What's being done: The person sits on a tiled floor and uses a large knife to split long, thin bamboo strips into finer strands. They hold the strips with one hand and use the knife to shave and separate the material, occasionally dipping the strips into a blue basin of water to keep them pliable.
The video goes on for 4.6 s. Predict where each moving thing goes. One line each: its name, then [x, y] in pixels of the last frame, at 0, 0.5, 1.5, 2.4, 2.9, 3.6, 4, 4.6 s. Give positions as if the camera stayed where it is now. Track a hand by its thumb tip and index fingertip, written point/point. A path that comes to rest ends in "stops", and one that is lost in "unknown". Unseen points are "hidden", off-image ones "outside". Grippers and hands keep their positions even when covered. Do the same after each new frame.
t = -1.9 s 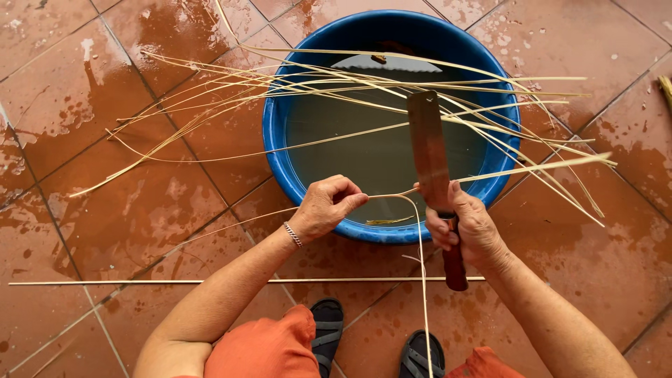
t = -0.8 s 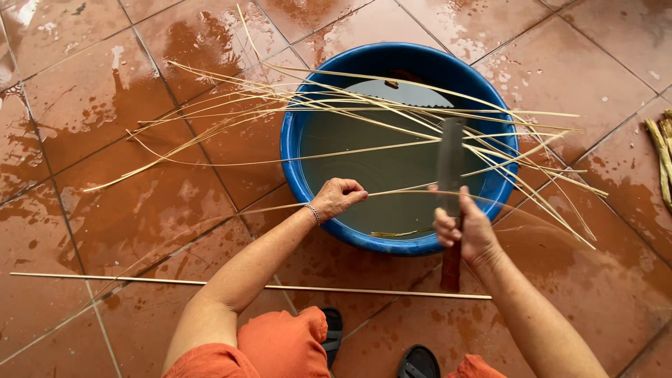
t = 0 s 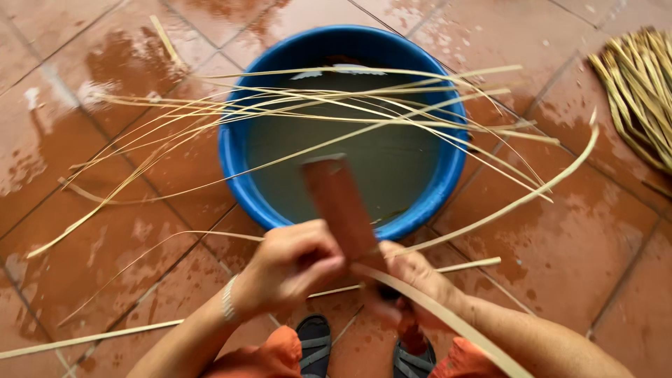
large knife with wooden handle: [360, 247] [394, 219] [448, 174] [463, 167] [471, 163] [381, 218] [363, 285] [382, 250]
thin split bamboo strip: [355, 267] [336, 323] [349, 220] [342, 207] [334, 198] [387, 208] [390, 291] [423, 339]
left hand: [338, 262]/[330, 257] [312, 297]/[310, 288] [335, 222]/[329, 221] [326, 211]/[326, 212] [318, 203]/[321, 204] [357, 218]/[357, 220] [338, 301]/[329, 294] [299, 371]/[309, 362]
right hand: [395, 259]/[360, 272] [384, 355]/[349, 347] [469, 169]/[428, 177] [475, 151]/[454, 161] [484, 146]/[452, 154] [401, 205]/[369, 225] [402, 286]/[367, 325] unknown

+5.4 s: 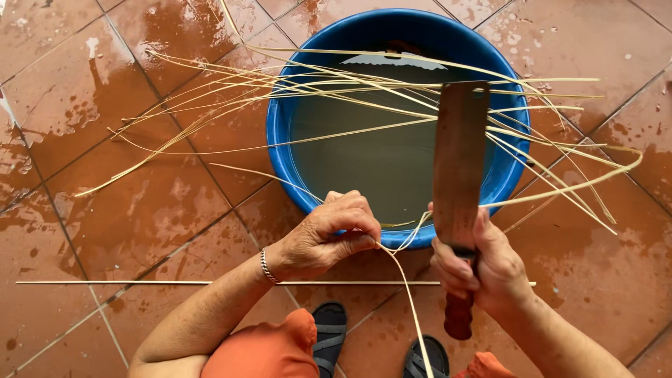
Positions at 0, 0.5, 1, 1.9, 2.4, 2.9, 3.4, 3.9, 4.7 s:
large knife with wooden handle: [458, 205] [449, 183] [486, 173] [527, 166] [407, 210] [408, 215] [395, 227] [403, 217] [390, 228]
thin split bamboo strip: [404, 246] [410, 218] [394, 195] [415, 154] [445, 196] [461, 190] [465, 195] [464, 179] [471, 178]
left hand: [375, 245]/[376, 244] [367, 217]/[367, 216] [353, 203]/[351, 204] [339, 183]/[337, 184] [372, 203]/[374, 208] [372, 209]/[372, 209] [372, 210]/[371, 213] [367, 207]/[364, 214] [359, 210]/[347, 209]
right hand: [489, 208]/[430, 210] [474, 169]/[433, 176] [505, 159]/[476, 165] [544, 152]/[506, 154] [423, 193]/[386, 203] [421, 197]/[386, 206] [407, 209]/[380, 220] [417, 201]/[389, 216] [399, 209]/[381, 226]

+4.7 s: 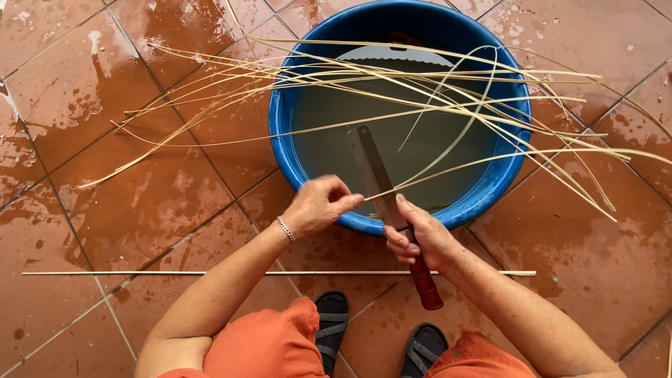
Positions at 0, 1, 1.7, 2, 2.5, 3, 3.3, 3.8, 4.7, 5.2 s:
large knife with wooden handle: [392, 214] [348, 281] [453, 205] [471, 193] [526, 151] [561, 168] [579, 170] [591, 159] [524, 164] [507, 172]
thin split bamboo strip: [472, 163] [510, 98] [285, 80] [246, 92] [331, 76] [331, 76] [331, 76] [331, 76] hidden hidden
long straight bamboo strip: [279, 273] [279, 273] [279, 273] [279, 273] [279, 273] [279, 273] [352, 270] [249, 172] [256, 101] [302, 79]
left hand: [360, 197]/[348, 196] [415, 121]/[416, 121] [155, 136]/[160, 129] [147, 153]/[150, 145] [206, 159]/[208, 150] [362, 266]/[365, 262] [355, 275]/[360, 268] [255, 176]/[245, 178] [301, 130]/[296, 118] [441, 177]/[445, 157]
right hand: [401, 195]/[383, 212] [332, 253]/[333, 275] [462, 189]/[428, 197] [486, 174]/[450, 179] [549, 141]/[503, 148] [593, 152]/[534, 152] [610, 168]/[549, 164] [627, 159]/[560, 157] [549, 154]/[500, 154] [532, 160]/[489, 159]

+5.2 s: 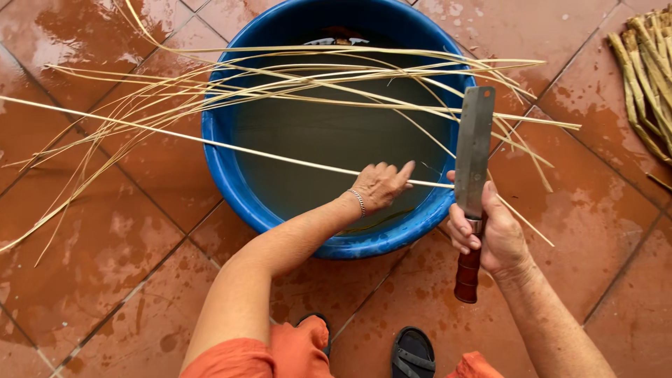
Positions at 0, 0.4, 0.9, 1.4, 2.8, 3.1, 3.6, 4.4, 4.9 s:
large knife with wooden handle: [470, 191] [470, 185] [455, 224] [438, 252] [469, 299] [464, 299] [457, 303] [465, 302] [470, 298]
long straight bamboo strip: [210, 142] [177, 170] [164, 250] [151, 323] outside outside outside outside outside
left hand: [403, 185]/[405, 163] [329, 171]/[324, 164] [335, 206]/[331, 204] [394, 243]/[395, 233] [424, 287]/[415, 282] [425, 293]/[424, 284] [424, 301]/[424, 289] [422, 298]/[406, 300] [419, 299]/[410, 296]
right hand: [495, 179]/[450, 176] [494, 175]/[449, 171] [472, 215]/[442, 211] [465, 252]/[419, 240] [503, 311]/[430, 280] [499, 312]/[427, 285] [489, 307]/[422, 292] [495, 300]/[426, 303] [501, 299]/[429, 294]

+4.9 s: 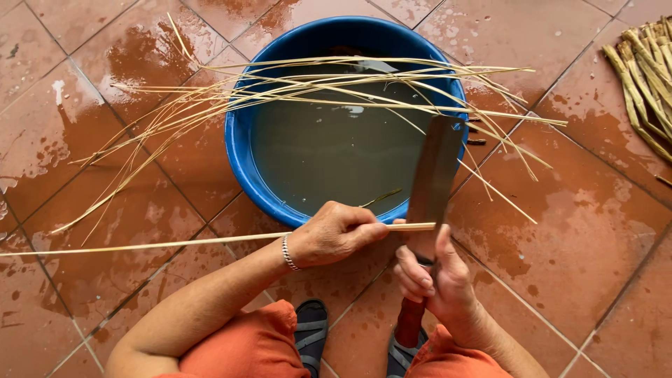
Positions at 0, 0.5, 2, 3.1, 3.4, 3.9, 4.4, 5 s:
large knife with wooden handle: [425, 229] [434, 236] [401, 228] [498, 179] [448, 191] [429, 182] [457, 173] [536, 185]
long straight bamboo strip: [210, 240] [218, 252] [205, 243] [268, 194] [324, 195] [317, 189] [296, 189] [319, 156]
left hand: [383, 232]/[379, 236] [388, 242]/[388, 250] [401, 227]/[402, 222] [239, 81]/[260, 88] [453, 67]/[464, 72] [471, 171]/[463, 142] [412, 131]/[410, 148] [38, 8]/[100, 35]
right hand: [450, 227]/[393, 229] [460, 242]/[388, 237] [425, 217]/[394, 238] [523, 175]/[475, 168] [475, 171]/[436, 170] [443, 171]/[430, 195] [479, 157]/[446, 163] [561, 164]/[528, 170]

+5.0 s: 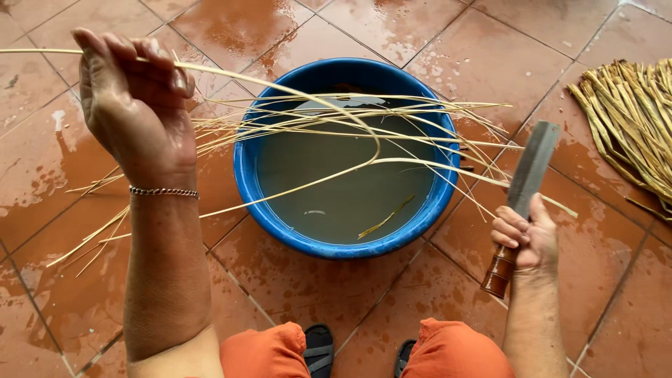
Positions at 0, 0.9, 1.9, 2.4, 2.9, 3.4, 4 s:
large knife with wooden handle: [520, 205] [416, 199] [526, 199] [433, 195] [418, 200] [426, 203] [473, 197]
long straight bamboo strip: [331, 176] [366, 198] [385, 166] [433, 179] [441, 174] [438, 179] [388, 182]
left hand: [93, 38]/[147, 63] [465, 174]/[453, 132] [194, 58]/[218, 70] [335, 54]/[360, 62] [449, 174]/[433, 163] [436, 169]/[424, 169] [305, 113]/[314, 120]
right hand: [540, 186]/[511, 191] [423, 186]/[412, 198] [550, 185]/[514, 189] [454, 178]/[418, 182] [431, 185]/[415, 198] [442, 185]/[423, 199] [494, 184]/[467, 190]

